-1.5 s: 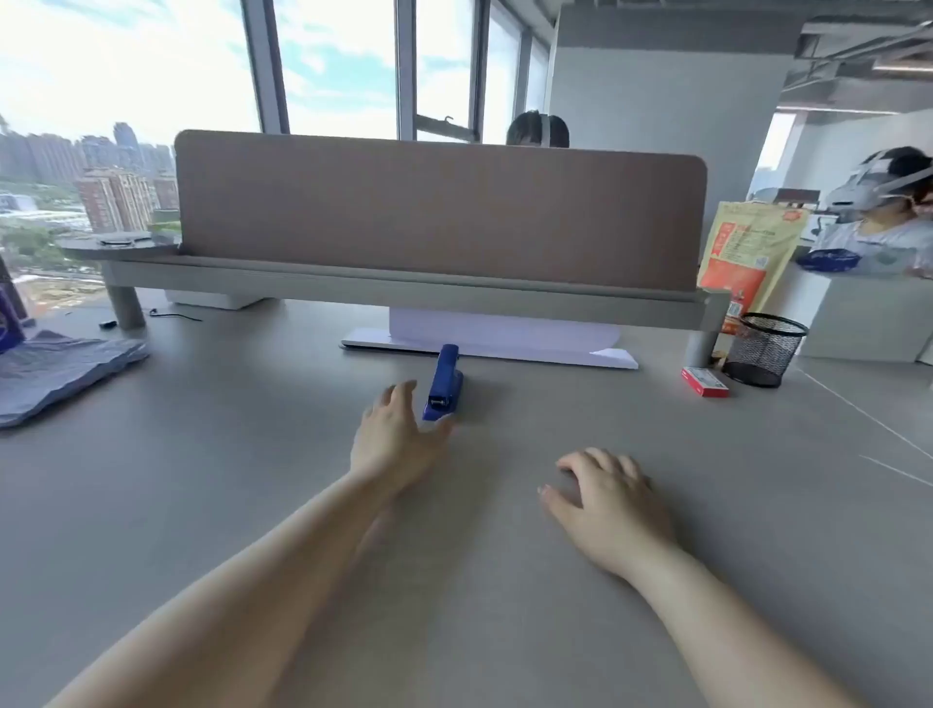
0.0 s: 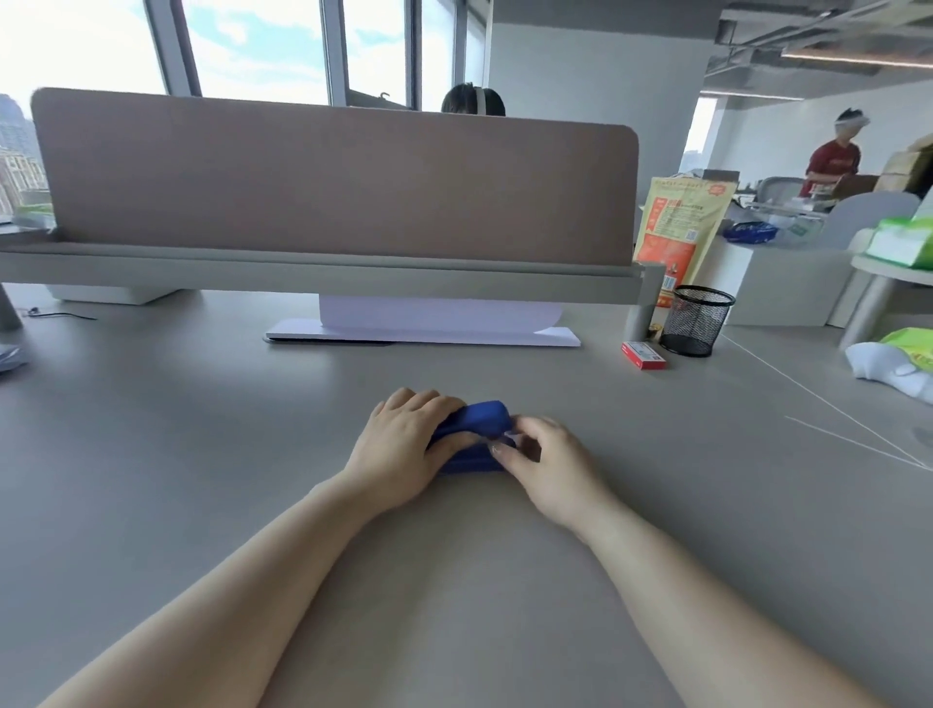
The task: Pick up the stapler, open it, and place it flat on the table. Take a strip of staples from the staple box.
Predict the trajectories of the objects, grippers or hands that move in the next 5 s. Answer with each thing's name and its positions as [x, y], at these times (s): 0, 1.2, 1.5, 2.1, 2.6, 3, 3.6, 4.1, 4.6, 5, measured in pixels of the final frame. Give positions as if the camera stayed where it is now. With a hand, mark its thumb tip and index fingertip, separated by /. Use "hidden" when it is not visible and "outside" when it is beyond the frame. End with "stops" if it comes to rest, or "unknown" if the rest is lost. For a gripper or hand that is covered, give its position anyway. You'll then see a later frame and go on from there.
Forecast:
blue stapler: [466, 438] [458, 438] [455, 434] stops
red and white staple box: [643, 355] [643, 355] [643, 355] [643, 355] [643, 355] [651, 360] [711, 456] [696, 458] [689, 472] [683, 467]
left hand: [475, 428]/[462, 405] [396, 415]/[354, 389] [393, 421]/[348, 420] [573, 433]/[578, 415] [666, 445]/[634, 409] [664, 446]/[633, 411] [668, 463]/[644, 426] [687, 469]/[680, 425] [693, 480]/[688, 441] [683, 479]/[683, 439]
right hand: [492, 441]/[492, 434] [530, 433]/[526, 425] [531, 434]/[528, 418] [680, 434]/[674, 428] [654, 389]/[665, 356] [645, 386]/[646, 365] [733, 476]/[739, 455] [719, 479]/[731, 442] [723, 506]/[722, 448] [741, 506]/[734, 447]

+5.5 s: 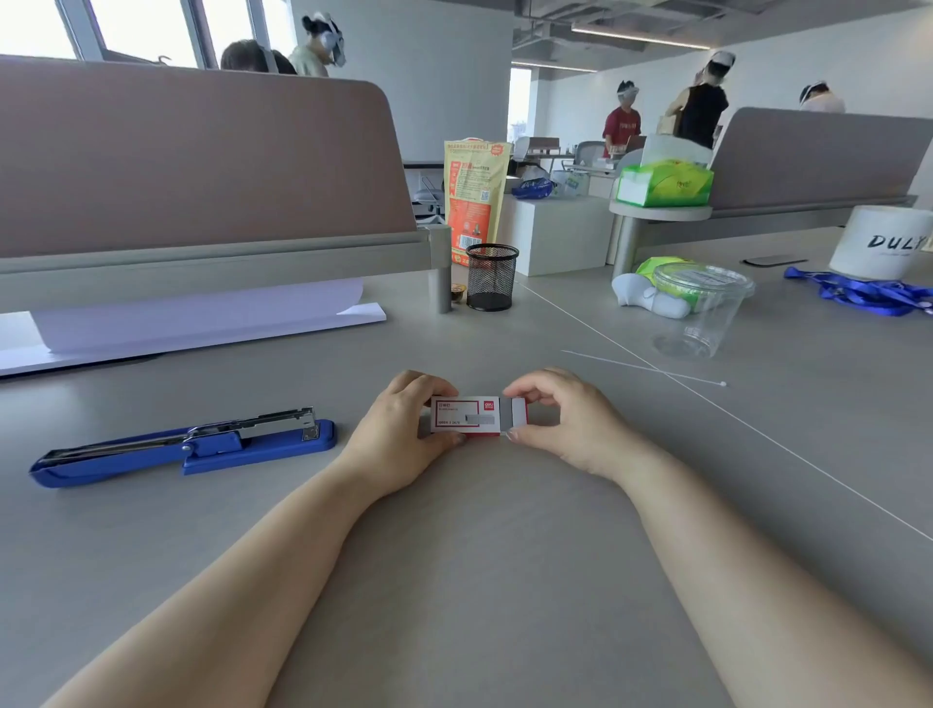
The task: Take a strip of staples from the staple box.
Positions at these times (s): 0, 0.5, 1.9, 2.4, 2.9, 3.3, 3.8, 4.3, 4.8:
silver strip of staples: hidden hidden [518, 410] [519, 407] [534, 384] [521, 398] [510, 400] [507, 394] [475, 373]
left hand: [459, 433]/[455, 392] [460, 431]/[454, 391] [462, 432]/[455, 394] [463, 431]/[454, 391] [464, 427]/[454, 391] [466, 424]/[455, 389] [467, 429]/[458, 396] [468, 430]/[458, 398] [380, 427]/[367, 372]
right hand: [508, 435]/[503, 397] [525, 419]/[509, 397] [523, 419]/[515, 397] [519, 408]/[519, 395] [542, 369]/[545, 374] [530, 382]/[538, 389] [518, 386]/[526, 392] [519, 383]/[521, 389] [486, 359]/[487, 365]

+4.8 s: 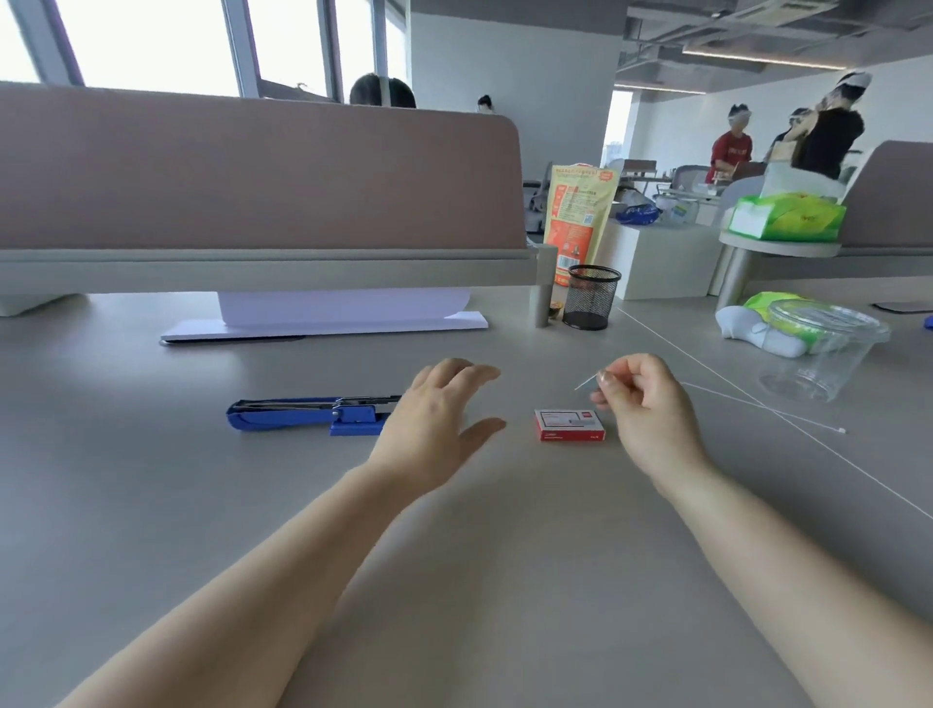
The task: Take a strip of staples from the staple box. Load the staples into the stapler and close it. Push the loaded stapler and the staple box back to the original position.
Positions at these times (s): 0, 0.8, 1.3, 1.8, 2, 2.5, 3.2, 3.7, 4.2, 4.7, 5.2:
blue stapler: [350, 416] [360, 422] [358, 419] [358, 420] [357, 419] [347, 421] [366, 409] [372, 411] [371, 412] [379, 411] [398, 382]
red and white staple box: [570, 425] [570, 425] [570, 425] [570, 425] [570, 425] [570, 425] [570, 425] [570, 425] [570, 425] [566, 425] [500, 382]
silver strip of staples: [588, 382] [417, 378] [404, 397] [412, 401] [408, 398] hidden hidden hidden hidden hidden hidden
left hand: [496, 419]/[489, 369] [350, 414]/[350, 392] [347, 417]/[347, 396] [344, 413]/[345, 395] [342, 409]/[345, 392] [312, 410]/[252, 390] [346, 402]/[338, 345] [345, 412]/[353, 372] [334, 417]/[351, 381] [371, 421]/[374, 375] [400, 388]/[391, 345]
right hand: [598, 371]/[601, 376] [428, 382]/[419, 364] [410, 397]/[402, 385] [420, 400]/[413, 386] [426, 399]/[418, 383] [417, 416]/[418, 384] [426, 418]/[425, 388] [434, 401]/[409, 366] [428, 411]/[402, 373] [557, 441]/[551, 407] [482, 398]/[496, 365]

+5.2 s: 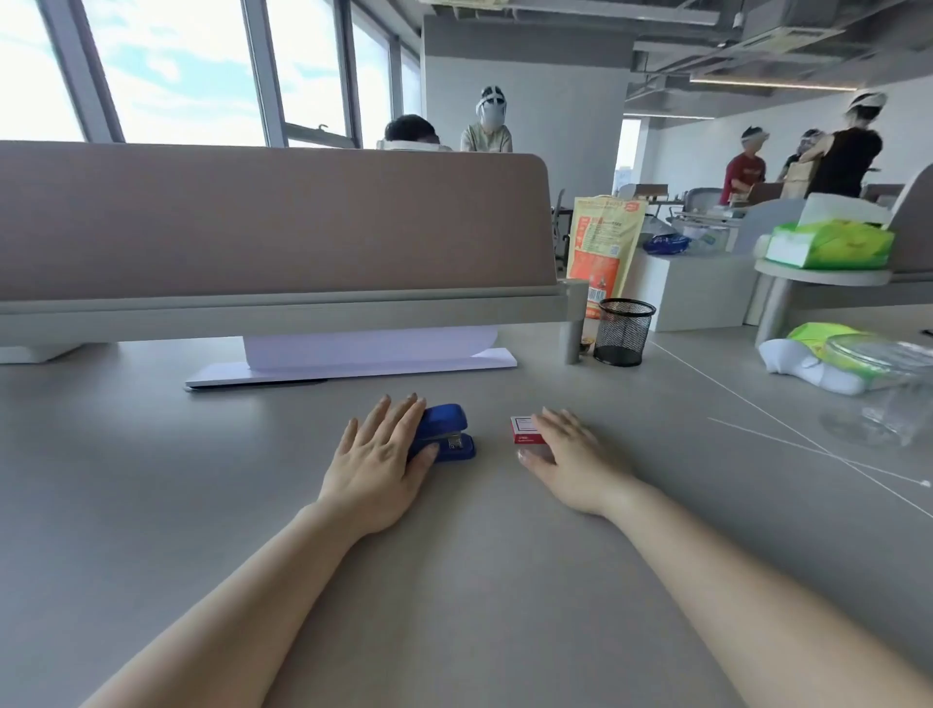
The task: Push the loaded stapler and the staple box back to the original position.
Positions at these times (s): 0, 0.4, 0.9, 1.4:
blue stapler: [430, 434] [433, 389] stops
red and white staple box: [536, 429] [499, 382] stops
left hand: [433, 441]/[422, 393] [429, 388]/[418, 351] stops
right hand: [519, 448]/[532, 410] [485, 399]/[499, 370] stops

